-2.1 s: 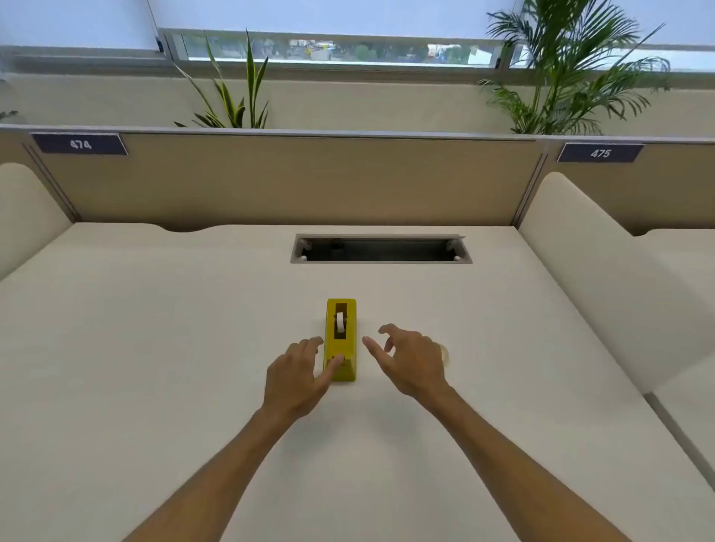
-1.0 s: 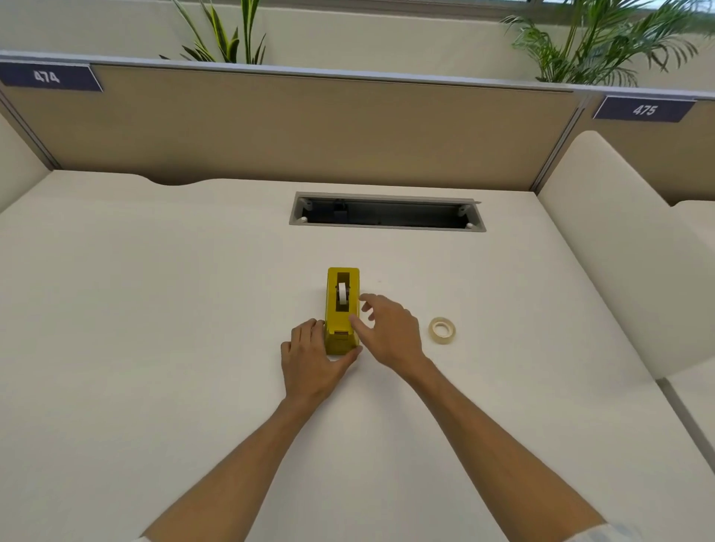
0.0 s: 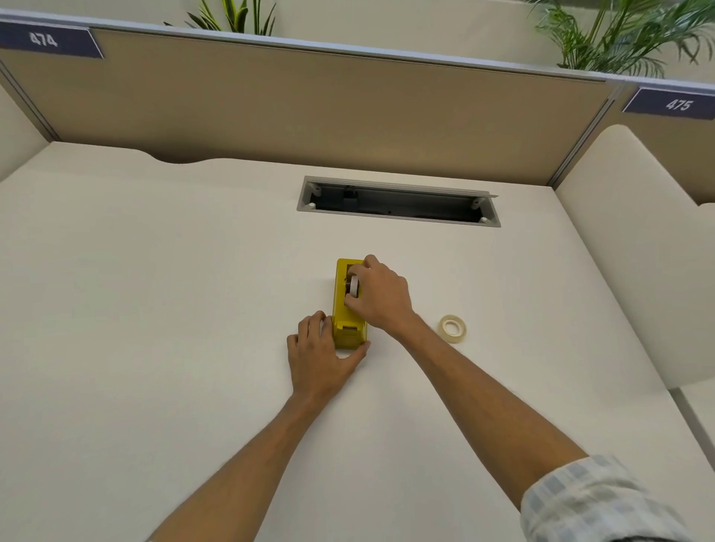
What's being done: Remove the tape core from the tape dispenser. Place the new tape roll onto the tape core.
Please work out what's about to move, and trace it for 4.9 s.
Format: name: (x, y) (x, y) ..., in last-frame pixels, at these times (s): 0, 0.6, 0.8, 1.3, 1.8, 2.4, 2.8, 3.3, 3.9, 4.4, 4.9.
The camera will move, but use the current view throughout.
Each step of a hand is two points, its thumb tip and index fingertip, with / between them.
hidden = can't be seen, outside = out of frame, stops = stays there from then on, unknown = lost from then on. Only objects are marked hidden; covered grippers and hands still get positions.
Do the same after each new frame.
black plastic tape core: (349, 286) (348, 284) (349, 283) (349, 280) (349, 278) (359, 313) (355, 371) (344, 396) (349, 367) (352, 349) (357, 351)
thin white tape roll: (354, 286) (355, 284) (355, 282) (354, 279) (354, 277) (368, 314) (375, 347) (382, 351) (404, 329) stops
left hand: (366, 342)/(331, 326) (366, 342)/(330, 325) (366, 342)/(330, 325) (366, 342)/(330, 325) (368, 343)/(330, 325) (338, 362)/(322, 322) (351, 348)/(341, 317) (357, 397)/(353, 378) (368, 368)/(360, 361) (359, 347)/(365, 336) (359, 357)/(365, 334)
right hand: (345, 293)/(352, 271) (342, 292)/(351, 269) (343, 289)/(353, 268) (345, 286)/(353, 269) (343, 285)/(355, 262) (359, 327)/(363, 300) (363, 357)/(370, 328) (368, 358)/(379, 331) (389, 332)/(403, 305) (398, 330)/(408, 306) (428, 326)/(441, 308)

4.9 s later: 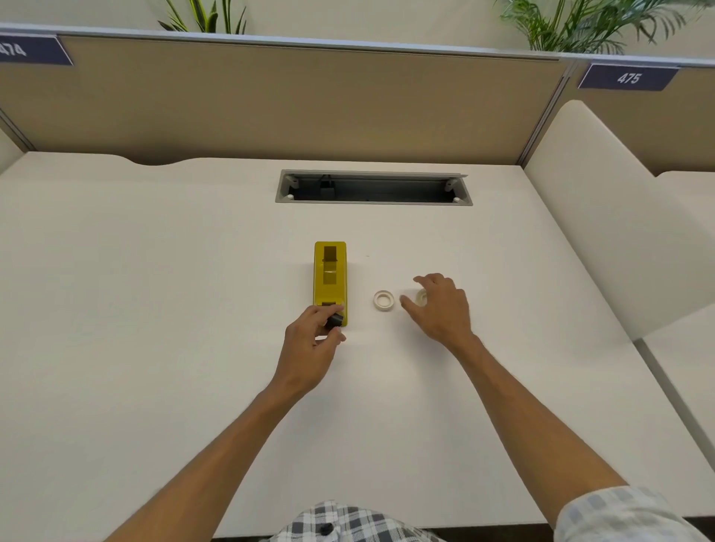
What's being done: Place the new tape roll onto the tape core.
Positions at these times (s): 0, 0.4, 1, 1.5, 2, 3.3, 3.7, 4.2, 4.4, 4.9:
black plastic tape core: (334, 321) (337, 320) (344, 321) (348, 310) (346, 309) (344, 306) (351, 306) (347, 307) (344, 305) (332, 299)
cream tape roll: (425, 298) (428, 299) (394, 300) (370, 308) (366, 308) (352, 307) (345, 307) (352, 306) (350, 302) (339, 298)
left hand: (337, 327)/(342, 306) (343, 324)/(342, 308) (349, 330)/(351, 305) (349, 318)/(353, 294) (348, 316)/(346, 297) (341, 317)/(345, 299) (344, 317)/(344, 298) (345, 318)/(346, 300) (343, 319)/(342, 297) (333, 311)/(331, 290)
right hand: (404, 298)/(416, 281) (423, 305)/(429, 290) (390, 304)/(396, 289) (368, 314)/(374, 295) (365, 314)/(371, 293) (352, 318)/(354, 289) (346, 317)/(350, 297) (341, 305)/(355, 304) (339, 300)/(355, 306) (330, 298)/(340, 297)

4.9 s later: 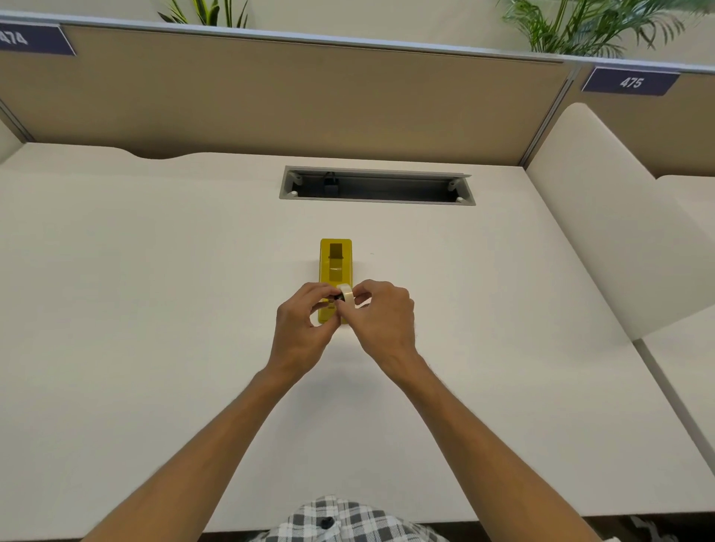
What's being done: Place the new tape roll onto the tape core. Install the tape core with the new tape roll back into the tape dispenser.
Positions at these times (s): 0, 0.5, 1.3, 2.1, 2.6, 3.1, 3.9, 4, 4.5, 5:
black plastic tape core: (341, 296) (334, 260) (331, 254) (332, 252) (331, 259) stops
cream tape roll: (347, 295) (338, 258) (335, 254) (337, 252) (336, 257) stops
left hand: (341, 308)/(339, 287) (304, 327)/(290, 299) (297, 330)/(284, 303) (297, 329)/(283, 303) (298, 329)/(284, 303) (298, 329)/(284, 302) (313, 278)/(304, 259) (325, 274)/(315, 248) (340, 270)/(335, 248) (337, 267)/(336, 251)
right hand: (339, 295)/(348, 294) (333, 258)/(339, 262) (330, 259)/(337, 266) (328, 253)/(343, 259) (330, 259)/(347, 262) (332, 262)/(336, 256) (338, 258)/(341, 250) (337, 257)/(340, 250) (341, 263)/(347, 264) (338, 254)/(342, 258)

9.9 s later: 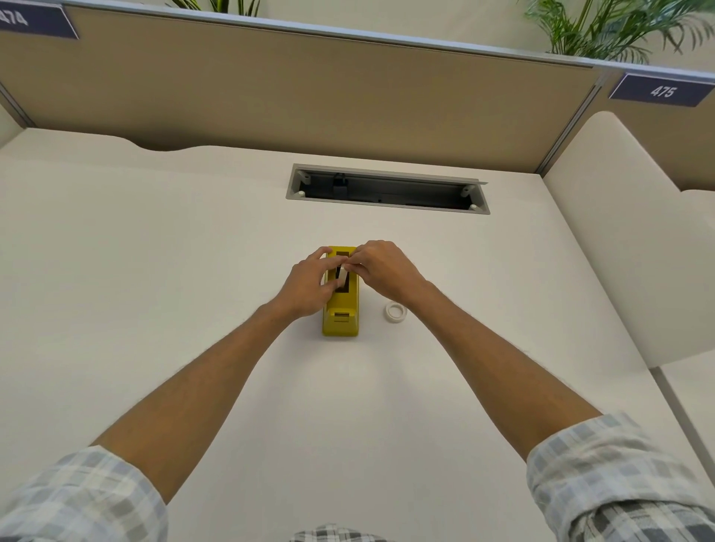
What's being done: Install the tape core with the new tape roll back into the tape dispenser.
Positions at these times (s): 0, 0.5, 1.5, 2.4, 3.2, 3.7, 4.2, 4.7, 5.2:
left hand: (342, 278)/(348, 256) (340, 278)/(348, 256) (339, 279)/(349, 257) (339, 280)/(348, 261) (339, 280)/(347, 260) (340, 282)/(345, 259) (346, 275)/(338, 244) (348, 280)/(341, 244) (348, 281)/(344, 255)

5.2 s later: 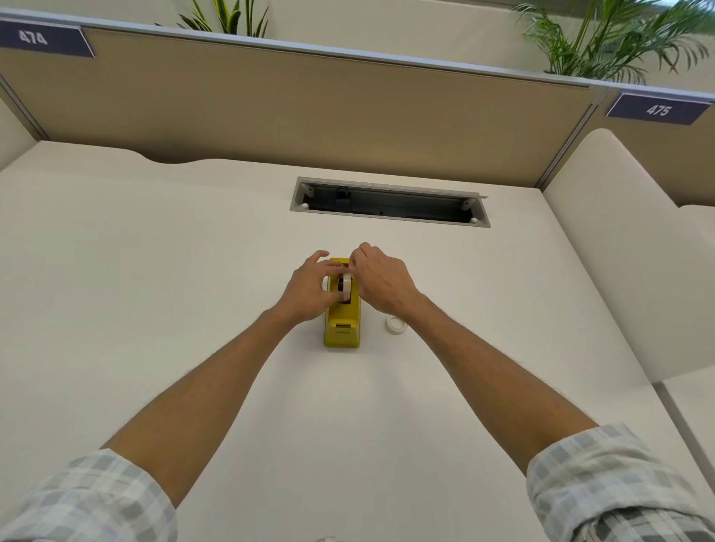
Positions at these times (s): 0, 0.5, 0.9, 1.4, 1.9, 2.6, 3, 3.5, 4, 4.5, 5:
right hand: (355, 272)/(354, 261) (360, 265)/(360, 255) (358, 258)/(357, 260) (351, 262)/(348, 266) (344, 273)/(350, 273) (344, 281)/(350, 281) (350, 274)/(356, 275) (355, 265)/(357, 264) (358, 263)/(360, 262) (353, 276)/(355, 274) (350, 301)/(351, 304)

